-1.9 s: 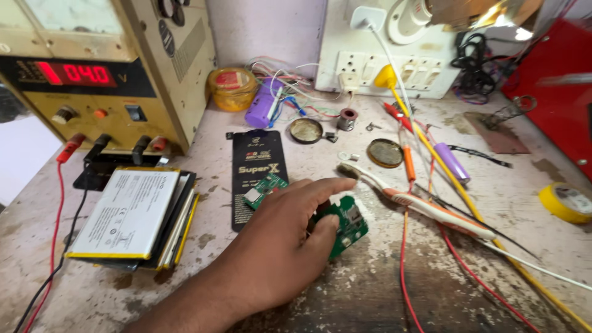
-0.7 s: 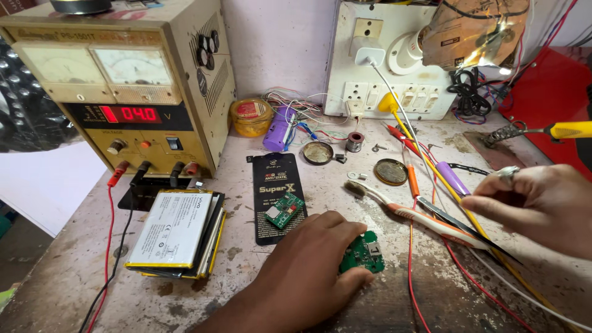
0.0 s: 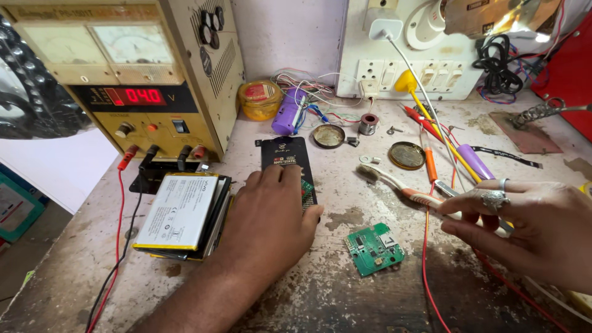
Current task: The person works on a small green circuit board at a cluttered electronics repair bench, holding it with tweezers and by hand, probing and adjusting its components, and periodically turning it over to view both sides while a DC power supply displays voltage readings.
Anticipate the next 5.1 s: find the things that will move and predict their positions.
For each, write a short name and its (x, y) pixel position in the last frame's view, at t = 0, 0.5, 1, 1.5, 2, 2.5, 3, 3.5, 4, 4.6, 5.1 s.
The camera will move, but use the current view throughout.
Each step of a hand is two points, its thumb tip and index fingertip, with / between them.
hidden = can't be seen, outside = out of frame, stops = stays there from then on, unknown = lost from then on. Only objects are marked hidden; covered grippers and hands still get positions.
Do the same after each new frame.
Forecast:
small narrow green circuit board: (306, 191) (340, 199) (378, 216) (399, 226) (406, 218) (408, 215) stops
left hand: (315, 211)/(292, 172) (351, 215)/(346, 158) (387, 238)/(388, 155) (408, 255)/(403, 153) (397, 247)/(387, 147) (395, 244)/(385, 144) (391, 242)/(385, 146) (381, 211)/(401, 203) (378, 212)/(403, 195) stops
right hand: (449, 231)/(441, 208) (432, 258)/(416, 206) (424, 276)/(408, 217) (435, 254)/(422, 209) (443, 242)/(434, 201) (448, 240)/(435, 198) (446, 239)/(433, 196) (449, 218)/(433, 212) (454, 214)/(435, 204) stops

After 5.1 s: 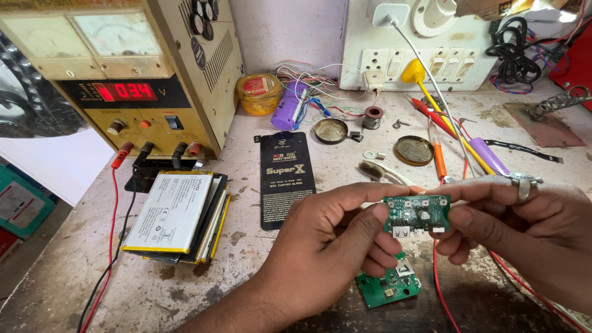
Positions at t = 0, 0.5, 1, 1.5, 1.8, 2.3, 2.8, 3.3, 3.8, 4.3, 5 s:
larger square green circuit board: (388, 282) (388, 282) (388, 282) (388, 282) (388, 282) (394, 276) (416, 220) (418, 219) (421, 220) (420, 221) (415, 227)
small narrow green circuit board: (417, 215) (428, 212) (419, 208) (420, 210) (353, 188) (364, 213) (367, 200) stops
left hand: (384, 211)/(411, 197) (399, 226)/(412, 201) (396, 237)/(402, 181) (397, 241)/(402, 182) (354, 210)/(343, 169) (366, 225)/(373, 196) (395, 243)/(403, 180) (396, 248)/(409, 187) (399, 248)/(415, 187) (398, 248)/(412, 189) (399, 245)/(410, 197)
right hand: (464, 214)/(442, 198) (469, 224)/(451, 201) (461, 242)/(454, 190) (461, 237)/(453, 190) (432, 278)/(411, 212) (422, 301)/(403, 237) (441, 264)/(446, 195) (442, 260)/(448, 193) (444, 258)/(451, 191) (441, 257)/(448, 190) (445, 263)/(446, 199)

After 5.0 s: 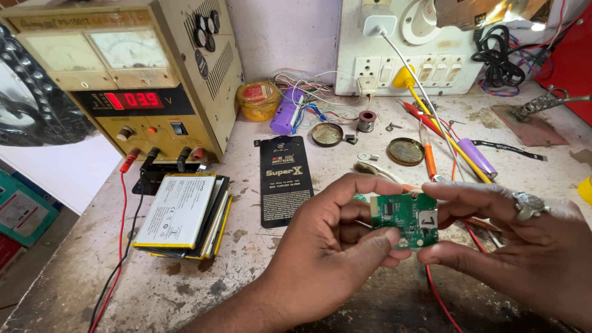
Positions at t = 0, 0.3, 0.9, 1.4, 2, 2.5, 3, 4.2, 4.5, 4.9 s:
right hand: (439, 258)/(439, 197) (438, 263)/(433, 198) (439, 257)/(433, 195) (442, 251)/(424, 186) (441, 247)/(426, 184) (441, 248)/(426, 185) (442, 244)/(430, 183) (445, 243)/(432, 184) (444, 244)/(433, 185) (442, 249)/(429, 188)

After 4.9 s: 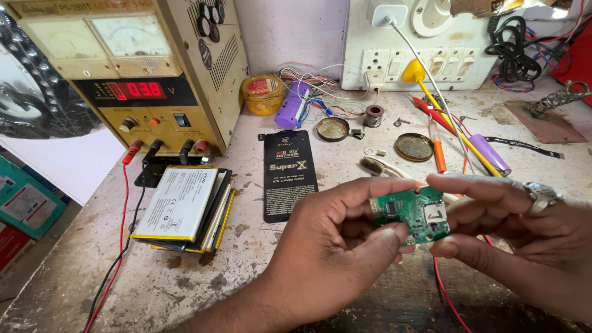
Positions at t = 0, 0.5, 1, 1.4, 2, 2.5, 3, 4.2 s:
larger square green circuit board: (411, 216) (406, 227) (389, 216) (384, 227) (385, 218) (387, 220) (321, 148) (271, 113)
black metal tweezers: hidden (497, 200) (497, 200) (497, 200) (504, 149) (527, 160) hidden (525, 169)
left hand: (399, 233)/(415, 189) (399, 240)/(418, 203) (385, 233)/(399, 202) (380, 236)/(391, 202) (366, 220)/(388, 195) (369, 230)/(386, 209) (319, 166)/(317, 150) (268, 126)/(257, 86)
right hand: (450, 248)/(437, 185) (449, 258)/(437, 195) (494, 171)/(489, 138) (505, 230)/(506, 216) (504, 171)/(497, 153) (535, 192)/(523, 175) (482, 178)/(489, 168) (540, 187)/(531, 163)

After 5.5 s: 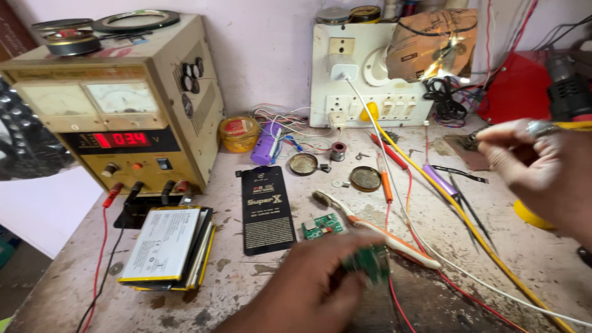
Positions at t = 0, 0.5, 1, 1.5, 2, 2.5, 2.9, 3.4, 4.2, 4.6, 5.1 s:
larger square green circuit board: (367, 263) (368, 268) hidden hidden hidden hidden (333, 210) (316, 197) (279, 172) (301, 192) (284, 181)
black Super X screen protector: (266, 208) (266, 208) (266, 208) (282, 216) (281, 216) (245, 227) (231, 219) stops
purple battery pack with wires: (268, 143) (268, 143) (270, 139) (278, 136) stops
white charging cable: (416, 231) (416, 231) (416, 231) (416, 231) (416, 231) (416, 231) (416, 231) (416, 231) (416, 231) (416, 231) (436, 148)
left hand: (351, 280)/(375, 240) (359, 286)/(385, 247) (390, 323)/(417, 297) outside/(439, 319) unknown
right hand: (481, 150)/(479, 143) (398, 201)/(392, 181) (283, 159)/(283, 154) (296, 265)/(281, 195) (296, 259)/(273, 176) (247, 261)/(248, 198) (387, 139)/(384, 119) (447, 69)/(436, 55) (375, 82)/(376, 82) (392, 218)/(400, 217) (428, 186)/(428, 181)

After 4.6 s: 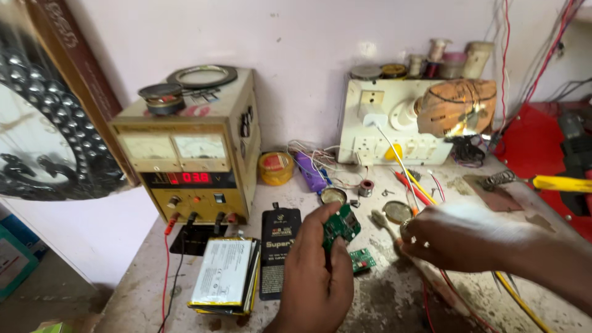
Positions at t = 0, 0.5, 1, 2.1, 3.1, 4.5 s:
larger square green circuit board: (340, 228) (326, 218) (328, 223) (301, 207) (306, 207) (365, 284)
round metal tin lid: (333, 196) (333, 196) (333, 196) (333, 196) (343, 184) (334, 229)
white charging cable: (410, 185) (459, 191) (454, 186) (450, 244) stops
left hand: (340, 243)/(334, 207) (325, 236)/(319, 199) (327, 239)/(322, 203) (299, 217)/(294, 189) (301, 216)/(299, 185) (363, 281)/(365, 263)
right hand: (417, 253)/(424, 252) (449, 223)/(450, 218) (432, 222)/(431, 210) (373, 273)/(356, 239) (352, 196)/(353, 196) (455, 211)/(457, 201)

